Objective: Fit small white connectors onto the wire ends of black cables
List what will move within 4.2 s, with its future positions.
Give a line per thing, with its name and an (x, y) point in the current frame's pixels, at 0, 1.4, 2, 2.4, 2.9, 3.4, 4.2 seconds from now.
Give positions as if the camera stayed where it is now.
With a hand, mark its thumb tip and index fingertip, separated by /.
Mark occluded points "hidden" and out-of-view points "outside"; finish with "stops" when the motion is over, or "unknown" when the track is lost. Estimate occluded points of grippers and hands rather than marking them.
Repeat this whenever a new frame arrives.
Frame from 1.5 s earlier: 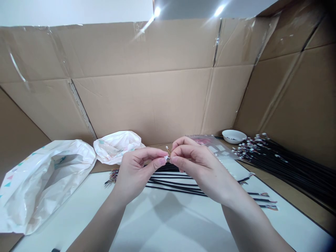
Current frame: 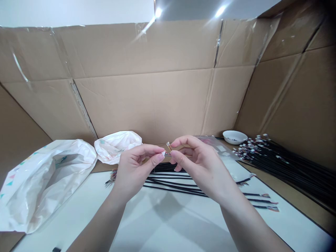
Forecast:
small white connector: (163, 153) (162, 152) (162, 152) (162, 153) (161, 152) (167, 157) (169, 158)
black cable with colored wire ends: (169, 154) (170, 154) (170, 154) (169, 155) (169, 156) (171, 161) (172, 161)
left hand: (164, 155)/(165, 152) (163, 153)/(167, 144) (162, 153)/(167, 145) (163, 154)/(168, 148) (163, 152)/(164, 148) (169, 156)/(164, 157) (170, 157)/(172, 155)
right hand: (171, 151)/(171, 150) (172, 148)/(174, 146) (173, 147)/(173, 148) (172, 149)/(168, 153) (174, 154)/(177, 168) (174, 157)/(174, 170) (173, 157)/(174, 169)

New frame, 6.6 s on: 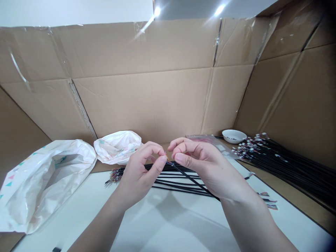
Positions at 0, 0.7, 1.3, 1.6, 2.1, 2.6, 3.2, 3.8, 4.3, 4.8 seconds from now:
black cable with colored wire ends: (189, 178) (162, 154) (166, 158) (166, 157) (165, 159) (167, 158) (164, 160) (167, 157) stops
left hand: (165, 156)/(165, 162) (161, 150)/(163, 157) (163, 156)/(155, 156) (164, 154)/(153, 157) (164, 158)/(153, 160) (161, 157)/(149, 158) (163, 161)/(149, 161) (163, 160)/(150, 160) (165, 161)/(160, 157) (165, 159)/(160, 156)
right hand: (173, 154)/(175, 163) (169, 151)/(167, 156) (173, 150)/(170, 158) (172, 153)/(170, 160) (171, 152)/(167, 159) (171, 152)/(168, 159) (171, 154)/(166, 160) (172, 152)/(168, 155) (173, 150)/(171, 159) (173, 150)/(172, 152)

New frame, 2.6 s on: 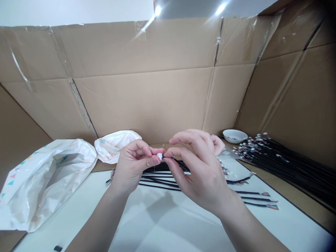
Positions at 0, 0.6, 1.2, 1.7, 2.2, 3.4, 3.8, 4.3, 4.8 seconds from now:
small white connector: (160, 156) (161, 159) (162, 158) (164, 158) (165, 157) (163, 153) (166, 157) stops
left hand: (162, 157)/(149, 157) (163, 161)/(149, 160) (163, 160)/(151, 159) (165, 160)/(161, 156) (165, 158)/(160, 155) (162, 152)/(156, 151) (168, 156)/(159, 157) (170, 158)/(160, 159) (167, 159)/(160, 160)
right hand: (171, 151)/(169, 158) (171, 153)/(166, 159) (173, 151)/(169, 155) (174, 150)/(171, 158) (174, 149)/(172, 151) (174, 153)/(174, 169) (174, 157)/(172, 170) stops

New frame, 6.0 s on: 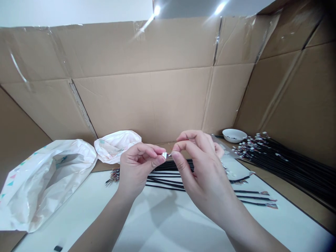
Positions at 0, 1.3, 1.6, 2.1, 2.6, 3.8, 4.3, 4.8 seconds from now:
right hand: (177, 151)/(173, 157) (175, 153)/(171, 163) (175, 154)/(171, 164) (174, 153)/(171, 164) (175, 153)/(169, 159) (172, 152)/(168, 159) (175, 147)/(171, 148) (174, 148)/(170, 156)

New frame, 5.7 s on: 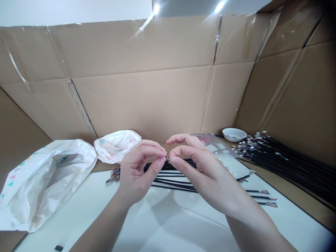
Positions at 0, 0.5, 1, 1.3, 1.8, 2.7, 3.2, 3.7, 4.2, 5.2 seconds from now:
left hand: (162, 159)/(168, 158) (163, 160)/(167, 159) (161, 156)/(163, 159) (161, 156)/(165, 158) (164, 157)/(155, 153) (164, 160)/(156, 155) (164, 160)/(158, 157) (162, 160)/(151, 155) (163, 161)/(151, 158) (161, 158)/(151, 154)
right hand: (171, 155)/(174, 171) (170, 155)/(173, 170) (170, 155)/(167, 160) (172, 153)/(168, 159) (174, 156)/(171, 166) (177, 156)/(171, 164) (175, 156)/(171, 163) (174, 154)/(170, 162) (173, 155)/(168, 162) (168, 157)/(166, 167)

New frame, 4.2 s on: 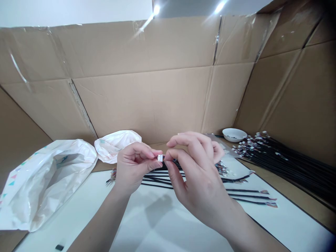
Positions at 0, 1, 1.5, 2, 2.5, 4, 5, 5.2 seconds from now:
small white connector: (160, 158) (158, 155) (152, 145) (153, 146) (154, 147) (158, 151) (158, 149) (139, 140)
black cable with colored wire ends: (164, 158) (165, 156) (173, 155) (170, 156) (171, 157) (167, 153) (175, 163) (164, 163)
left hand: (163, 161)/(151, 158) (160, 158)/(150, 154) (153, 148)/(148, 145) (154, 147)/(150, 145) (154, 149)/(151, 147) (158, 152)/(152, 149) (157, 148)/(153, 147) (138, 135)/(135, 135)
right hand: (172, 155)/(167, 162) (167, 157)/(166, 167) (177, 145)/(169, 146) (176, 149)/(168, 157) (172, 151)/(167, 159) (172, 151)/(171, 152) (161, 162)/(160, 154) (175, 177)/(167, 163)

